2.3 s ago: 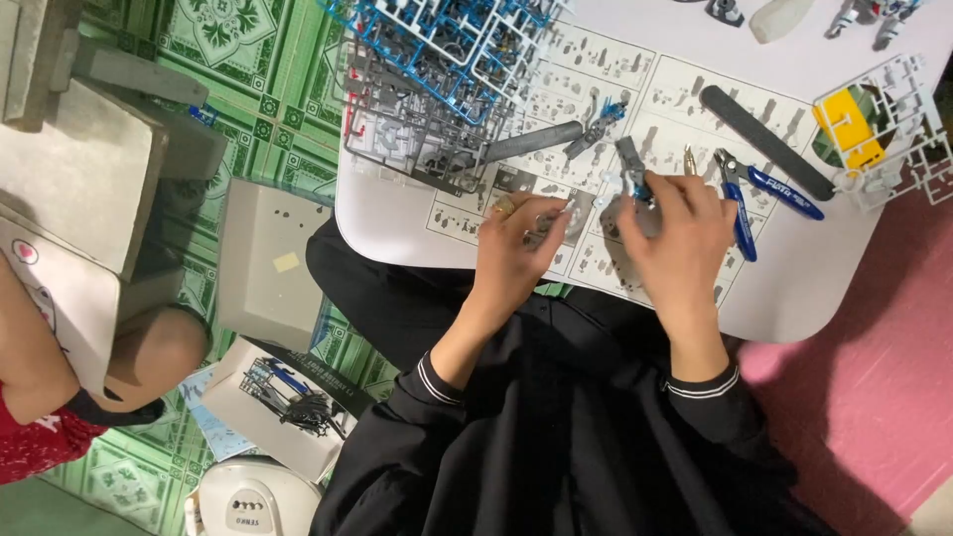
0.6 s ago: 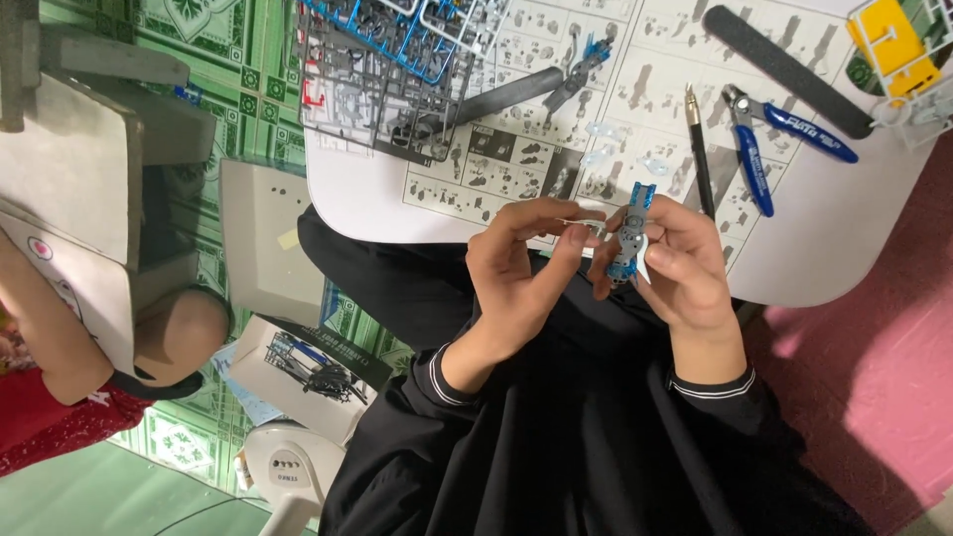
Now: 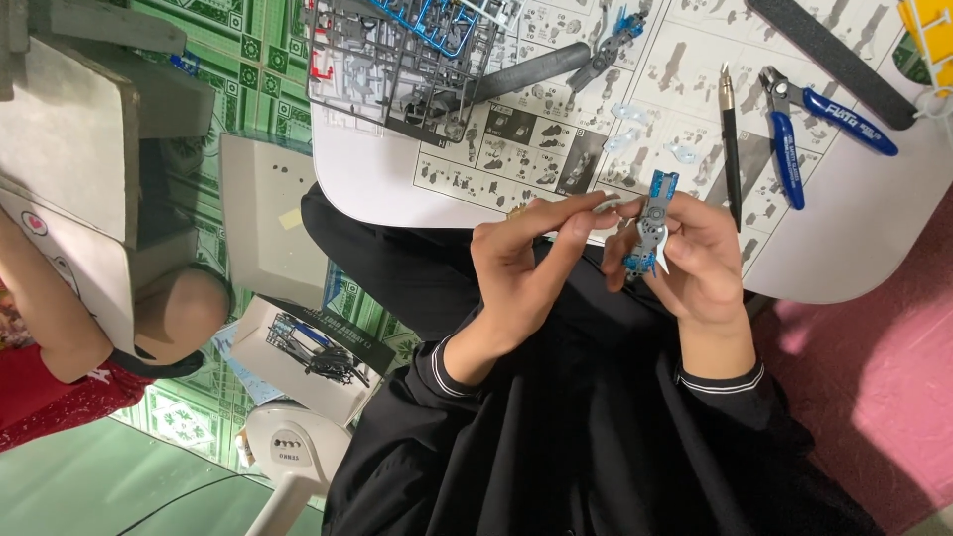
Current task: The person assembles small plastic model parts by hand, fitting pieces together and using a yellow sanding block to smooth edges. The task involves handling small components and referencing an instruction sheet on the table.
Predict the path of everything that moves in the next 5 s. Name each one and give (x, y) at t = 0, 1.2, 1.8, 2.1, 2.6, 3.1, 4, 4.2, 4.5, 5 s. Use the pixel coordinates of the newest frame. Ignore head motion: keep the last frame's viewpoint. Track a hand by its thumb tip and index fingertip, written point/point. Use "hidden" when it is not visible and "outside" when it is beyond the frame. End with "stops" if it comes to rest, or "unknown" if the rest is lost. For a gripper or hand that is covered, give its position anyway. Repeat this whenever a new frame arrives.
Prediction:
gray and blue model limb assembly: (651, 226) (648, 217) (623, 180) (625, 175) (655, 194) (653, 221) (664, 219) stops
small white armor piece: (608, 205) (631, 234) (612, 202) (622, 189) (637, 208) (617, 246) (616, 222) (629, 220) (634, 223) (635, 226)
left hand: (589, 217)/(599, 192) (622, 245)/(625, 235) (610, 212)/(602, 190) (621, 204)/(618, 184) (631, 222)/(637, 210) (613, 260)/(618, 257) (619, 228)/(625, 195) (628, 232)/(628, 203) (622, 236)/(629, 208) (627, 244)/(632, 218)
right hand: (671, 243)/(628, 209) (641, 241)/(641, 201) (626, 199)/(641, 180) (635, 203)/(644, 185) (639, 221)/(653, 216) (622, 244)/(641, 216) (649, 242)/(673, 200) (652, 237)/(675, 196) (657, 237)/(677, 196) (661, 238)/(683, 201)

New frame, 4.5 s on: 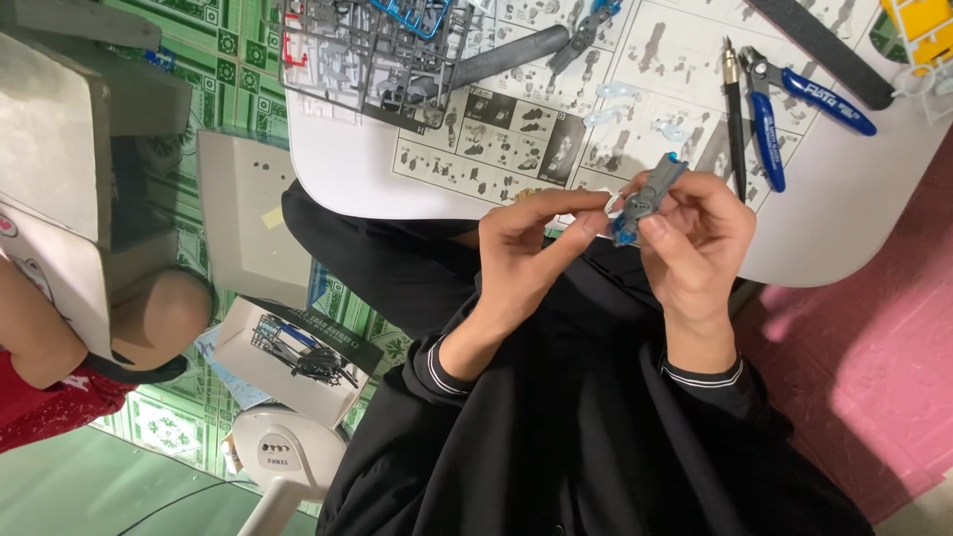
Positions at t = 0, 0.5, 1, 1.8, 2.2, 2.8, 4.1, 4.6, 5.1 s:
gray and blue model limb assembly: (648, 199) (648, 203) (648, 197) (647, 195) (649, 206) (629, 196) (592, 143) (590, 136) (619, 143)
small white armor piece: (612, 204) (612, 207) (621, 205) (621, 209) (623, 223) (620, 202) hidden hidden hidden
long black sanding file: (816, 39) (816, 39) (816, 39) (816, 39) (816, 39) (816, 39) (783, 69) (806, 76) (839, 86)
blue-handled nippers: (779, 97) (779, 97) (779, 97) (779, 97) (779, 97) (779, 97) (777, 118) (801, 122) (808, 132)
black hobby knife: (734, 119) (734, 119) (734, 119) (734, 119) (734, 119) (734, 119) (744, 122) (775, 132) (784, 133)
left hand: (600, 218)/(606, 189) (605, 226)/(609, 199) (612, 228)/(618, 203) (617, 230)/(611, 215) (618, 236)/(613, 228) (614, 211)/(623, 198) (599, 163)/(578, 149) (598, 154)/(577, 146) (618, 159)/(605, 136)
right hand: (637, 221)/(656, 179) (641, 222)/(662, 184) (626, 219)/(661, 186) (632, 221)/(657, 190) (630, 225)/(648, 199) (606, 221)/(631, 192) (748, 129)/(766, 88) (786, 123)/(801, 85) (798, 117)/(824, 89)

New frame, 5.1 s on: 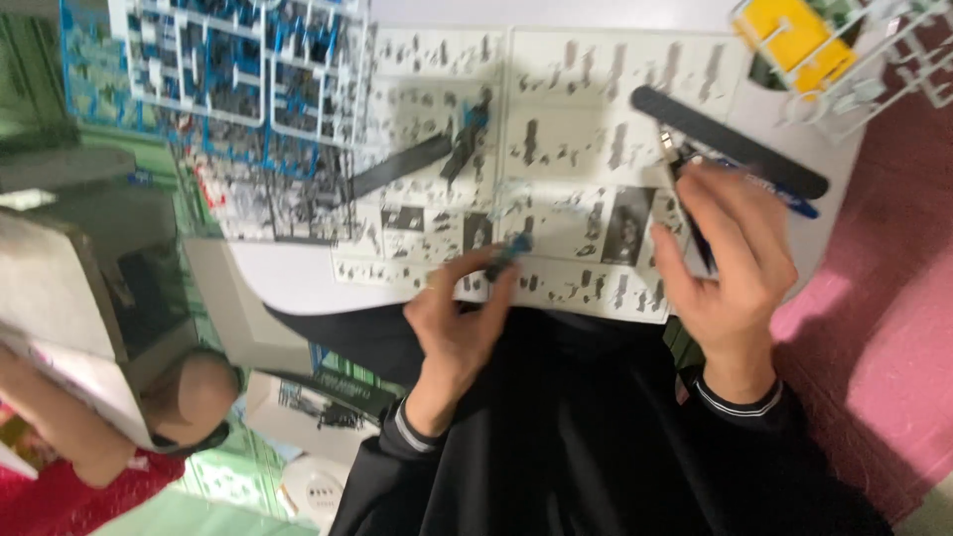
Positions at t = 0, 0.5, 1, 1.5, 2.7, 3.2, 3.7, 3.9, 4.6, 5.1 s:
gray and blue model limb assembly: (508, 255) (594, 329) (588, 318) (579, 298) (538, 208) (543, 212) (542, 213) (549, 228) (539, 243) (552, 250)
small white armor piece: hidden (571, 340) (559, 333) (560, 308) (521, 222) (527, 223) (521, 227) (522, 230) (517, 240) (518, 232)
long black sanding file: (730, 141) (730, 141) (730, 141) (730, 141) (697, 170) stops
blue-handled nippers: (718, 168) (718, 168) (718, 168) (718, 168) (706, 200) (719, 194) (704, 199) stops
black hobby knife: (686, 201) (686, 201) (686, 201) (686, 201) (663, 200) (664, 211) (672, 218) stops
left hand: (512, 268)/(492, 253) (575, 348)/(560, 343) (557, 343)/(546, 338) (553, 308)/(554, 312) (525, 233)/(516, 229) (526, 230)/(523, 227) (518, 231)/(512, 228) (517, 234)/(510, 231) (510, 245)/(504, 239) (515, 239)/(511, 233)
right hand: (661, 219)/(682, 188) (602, 336)/(599, 295) (600, 318)/(596, 278) (581, 296)/(580, 254) (640, 190)/(647, 171) (648, 189)/(644, 172) (654, 236)/(648, 230) (572, 245)/(585, 208) (560, 248)/(561, 209) (562, 253)/(563, 233)

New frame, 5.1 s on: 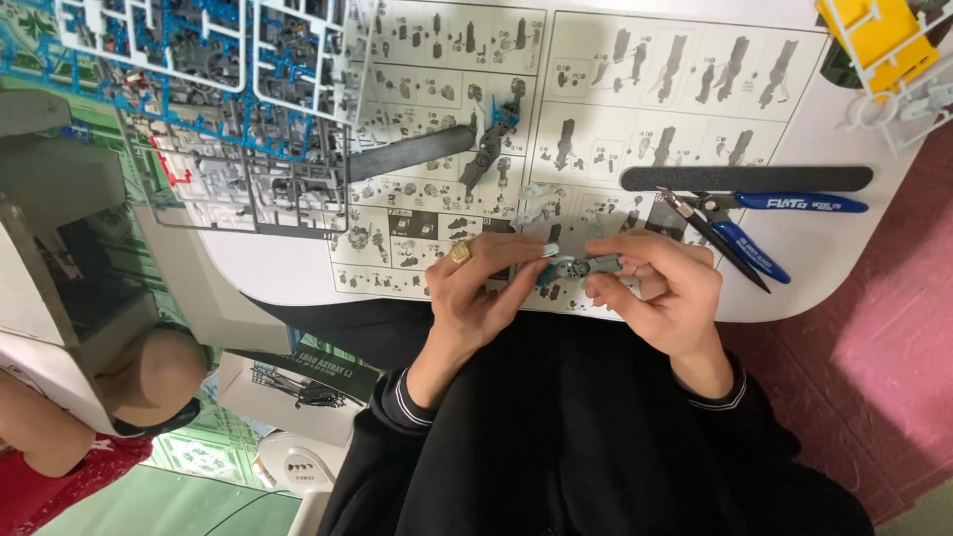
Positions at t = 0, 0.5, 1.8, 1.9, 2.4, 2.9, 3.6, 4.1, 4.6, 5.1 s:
gray and blue model limb assembly: (582, 268) (586, 264) (593, 276) (593, 278) (598, 276) (599, 280) (602, 282) (616, 282) (602, 286) (609, 288)
small white armor piece: (549, 250) (554, 264) (571, 291) (572, 289) (577, 295) (577, 295) (582, 297) (600, 310) (553, 288) (583, 307)
left hand: (544, 256)/(543, 253) (546, 269)/(545, 267) (562, 296)/(559, 296) (563, 291)/(560, 295) (569, 299)/(566, 300) (567, 298)/(565, 302) (580, 307)/(571, 304) (592, 328)/(591, 315) (545, 303)/(537, 297) (571, 312)/(568, 311)
right hand: (594, 272)/(595, 250) (595, 266)/(593, 240) (604, 270)/(620, 283) (606, 273)/(618, 281) (609, 268)/(620, 278) (609, 268)/(615, 275) (618, 265)/(618, 276) (637, 256)/(642, 276) (638, 258)/(638, 273) (634, 270)/(636, 282)

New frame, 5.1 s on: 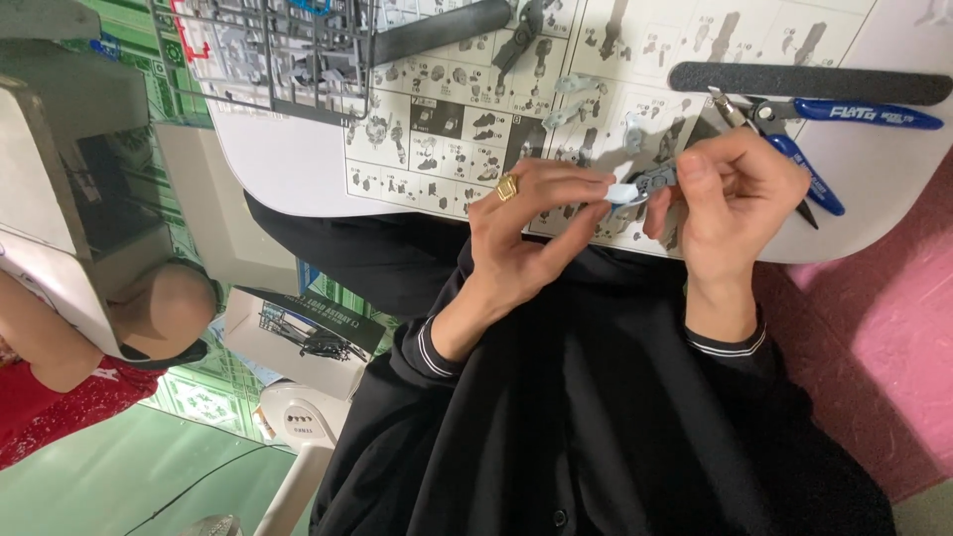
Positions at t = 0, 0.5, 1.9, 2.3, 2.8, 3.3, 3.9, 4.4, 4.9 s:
left hand: (607, 203)/(604, 194) (617, 205)/(616, 198) (615, 202)/(611, 176) (614, 202)/(615, 178) (592, 190)/(596, 179) (596, 192)/(602, 188) (602, 196)/(612, 187) stops
right hand: (683, 151)/(680, 182) (687, 149)/(680, 181) (682, 146)/(679, 180) (680, 148)/(678, 179) (671, 181)/(656, 162) (668, 190)/(651, 168) (672, 184)/(652, 164) stops

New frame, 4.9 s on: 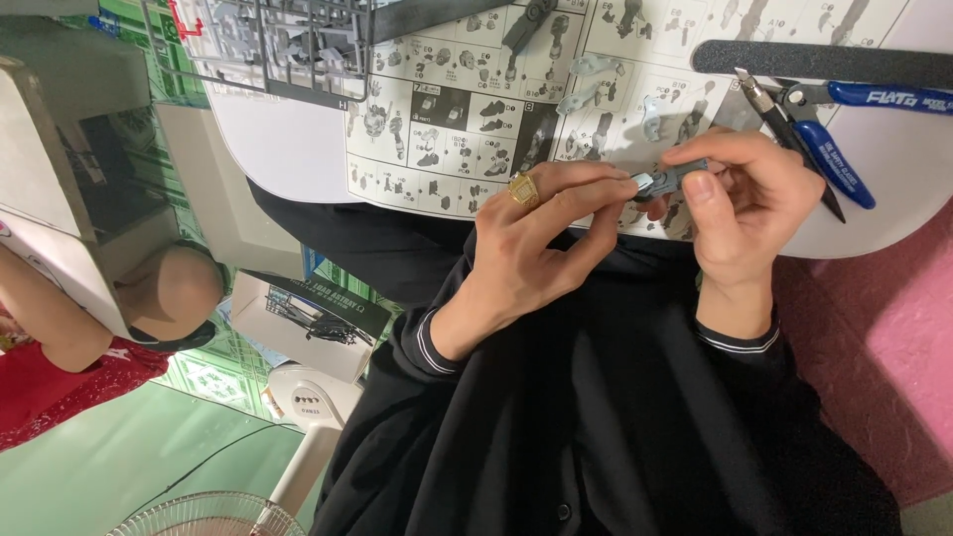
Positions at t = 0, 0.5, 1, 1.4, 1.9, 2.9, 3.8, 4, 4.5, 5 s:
gray and blue model limb assembly: (666, 180) (666, 181) (648, 186) (652, 187) (648, 190) (648, 185) (648, 180) (646, 181) (654, 173) (654, 176)
small white armor piece: (642, 180) (641, 181) (616, 176) (616, 185) (613, 191) (621, 183) (630, 177) stops
left hand: (615, 194)/(630, 186) (618, 202)/(629, 187) (599, 195)/(605, 175) (597, 200)/(608, 175) (594, 199)/(600, 174) (603, 192)/(600, 176) (612, 191)/(612, 183) (611, 196)/(610, 187) (618, 199)/(626, 187) (609, 195)/(619, 181)
right hand: (691, 172)/(673, 152) (692, 175)/(672, 153) (681, 185)/(666, 158) (685, 181)/(669, 156) (687, 176)/(664, 151) (681, 167)/(671, 180) (679, 169)/(668, 179) (678, 167)/(668, 179) (682, 172)/(664, 173) (679, 165)/(665, 163)

